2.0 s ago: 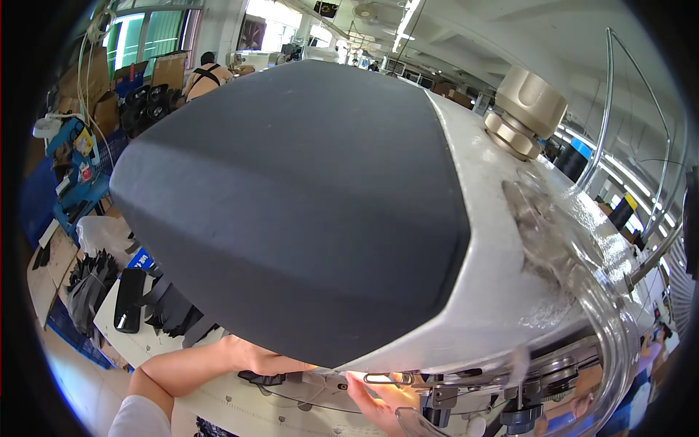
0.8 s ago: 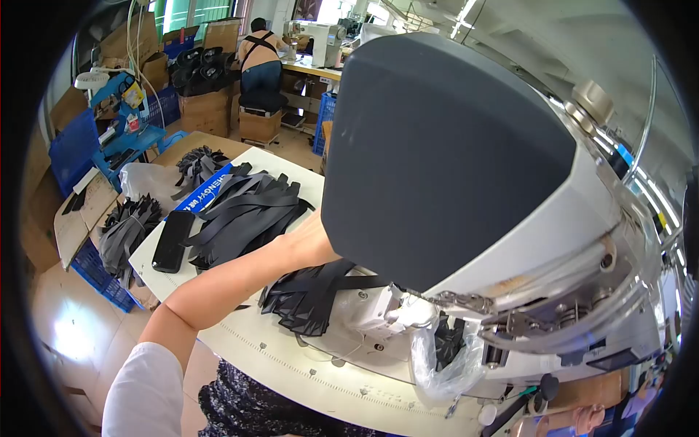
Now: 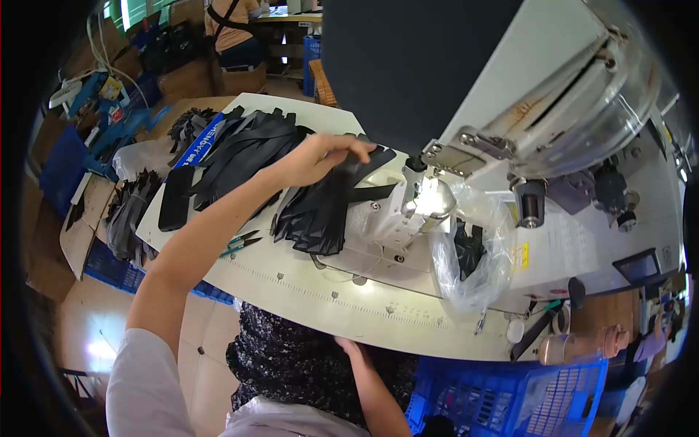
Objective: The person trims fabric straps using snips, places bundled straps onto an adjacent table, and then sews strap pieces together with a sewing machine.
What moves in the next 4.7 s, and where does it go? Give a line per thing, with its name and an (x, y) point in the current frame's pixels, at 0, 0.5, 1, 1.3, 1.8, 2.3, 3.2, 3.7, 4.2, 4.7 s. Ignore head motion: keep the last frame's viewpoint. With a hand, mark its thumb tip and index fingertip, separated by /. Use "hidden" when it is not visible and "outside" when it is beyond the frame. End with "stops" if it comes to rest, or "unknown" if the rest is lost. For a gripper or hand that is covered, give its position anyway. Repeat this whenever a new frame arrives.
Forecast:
dark gray fabric strap: hidden (276, 186) (276, 186) (276, 186) (276, 186) (284, 174) (384, 235) (401, 230) stops
small black fabric piece: hidden hidden hidden hidden (463, 243) (456, 242) (434, 237) (437, 241) (436, 234) (440, 230)
left hand: (344, 155)/(366, 153) (266, 331)/(260, 321) (367, 394)/(367, 391) (354, 342)/(357, 335) (316, 335)/(327, 333) (246, 207)/(247, 202) (382, 218)/(393, 207) (383, 221)/(408, 206) stops
right hand: (330, 325)/(333, 314) (386, 333)/(391, 325) (326, 366)/(331, 359) (362, 377)/(360, 366) (468, 238)/(469, 233) (486, 228)/(501, 222) (440, 246)/(459, 218) (434, 245)/(451, 222) (430, 237)/(444, 217) (426, 223)/(438, 205)

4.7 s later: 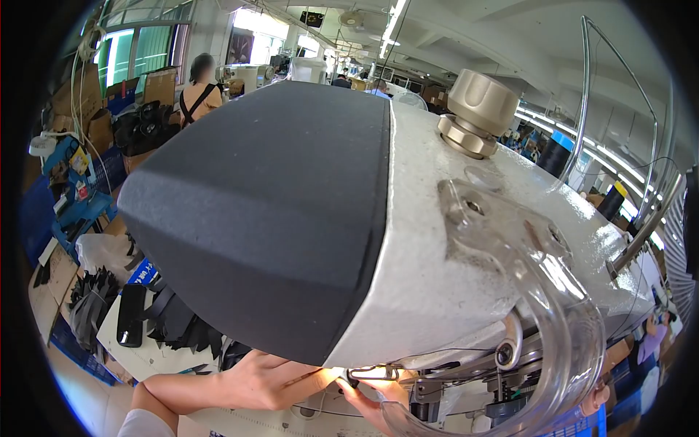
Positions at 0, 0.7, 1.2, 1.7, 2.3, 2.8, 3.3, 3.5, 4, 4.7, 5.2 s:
dark gray fabric strap: (334, 375) (336, 374) (339, 373) (333, 375) (321, 373) (319, 374) (304, 380) (305, 383) (300, 383) (300, 380) hidden
left hand: (304, 383)/(327, 370) (303, 377)/(321, 364) (305, 376)/(317, 367) (310, 382)/(327, 369) (308, 374)/(323, 363) (309, 371)/(324, 362) (300, 365)/(314, 363) (302, 367)/(315, 367) (310, 359)/(317, 355) (317, 348)/(321, 341) (263, 256)/(254, 240)
right hand: (351, 378)/(357, 369) (347, 377)/(351, 369) (344, 387)/(348, 373) (330, 381)/(336, 366) (327, 387)/(334, 370) (335, 376)/(343, 363) (337, 378)/(341, 364) (342, 376)/(346, 364) (346, 378)/(342, 369) (344, 376)/(348, 369) (405, 359)/(414, 356)

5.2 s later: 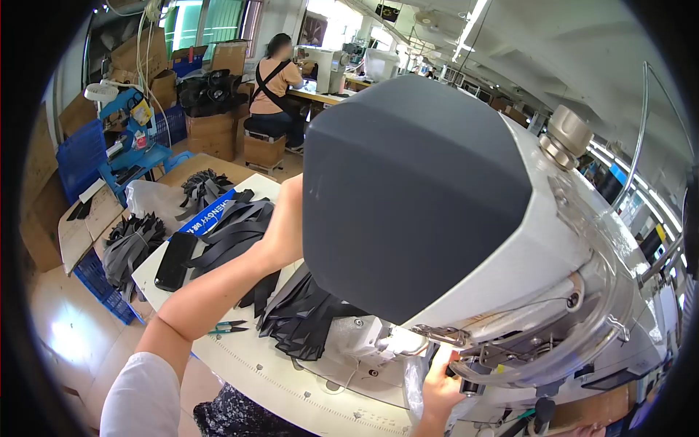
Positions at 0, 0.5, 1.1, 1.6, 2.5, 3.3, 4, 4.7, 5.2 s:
dark gray fabric strap: hidden hidden hidden hidden (258, 250) (276, 284) (378, 352) stops
small black fabric piece: hidden hidden hidden hidden hidden (402, 368) (388, 367) (396, 367) (399, 369)
left hand: (342, 226)/(336, 210) (301, 322)/(312, 314) (303, 344)/(301, 327) (250, 276)/(246, 261) (233, 266)/(236, 259) (262, 283)/(268, 273) (352, 352)/(378, 340) (349, 352)/(375, 341) (349, 351)/(370, 340)
right hand: (443, 352)/(450, 351) (440, 348)/(453, 343) (442, 366)/(452, 357) (439, 359)/(449, 357) (479, 354)/(468, 352) (415, 368)/(409, 366) (373, 382)/(381, 363) (376, 364)/(397, 352) (381, 364)/(397, 349)

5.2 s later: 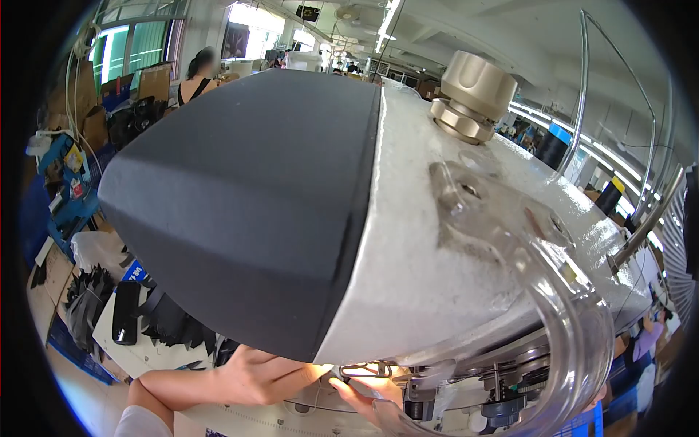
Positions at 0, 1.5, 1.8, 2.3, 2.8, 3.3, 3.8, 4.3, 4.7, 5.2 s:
dark gray fabric strap: (328, 374) (326, 373) (319, 371) (311, 372) (316, 373) (305, 371) (272, 351) (243, 331) (242, 324) (242, 324)
left hand: (296, 378)/(311, 364) (312, 372)/(317, 355) (311, 372)/(317, 357) (301, 365)/(312, 356) (303, 364)/(313, 359) (305, 342)/(315, 334) (304, 312)/(311, 303) (248, 330)/(251, 320) (254, 364)/(259, 360) (158, 280)/(159, 271)
right hand: (335, 382)/(346, 366) (343, 367)/(341, 359) (330, 364)/(343, 366) (341, 371)/(349, 364) (341, 370)/(341, 363) (339, 381)/(333, 372) (355, 369)/(360, 365) (412, 364)/(410, 357) (395, 361)/(398, 354) (407, 344)/(414, 350)

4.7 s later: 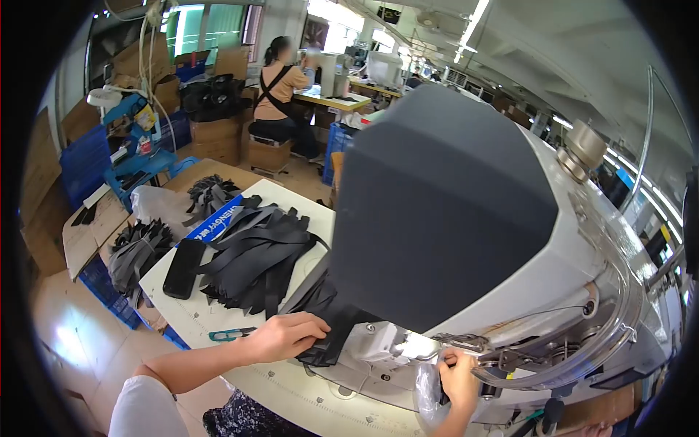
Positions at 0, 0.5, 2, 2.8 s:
dark gray fabric strap: hidden (246, 219) (388, 354) (393, 355)
left hand: (315, 340)/(322, 337) (230, 244)/(233, 236) (374, 363)/(397, 356) (371, 361)/(397, 358)
right hand: (442, 363)/(445, 358) (457, 349)/(461, 356) (408, 371)/(416, 360) (407, 353)/(416, 340)

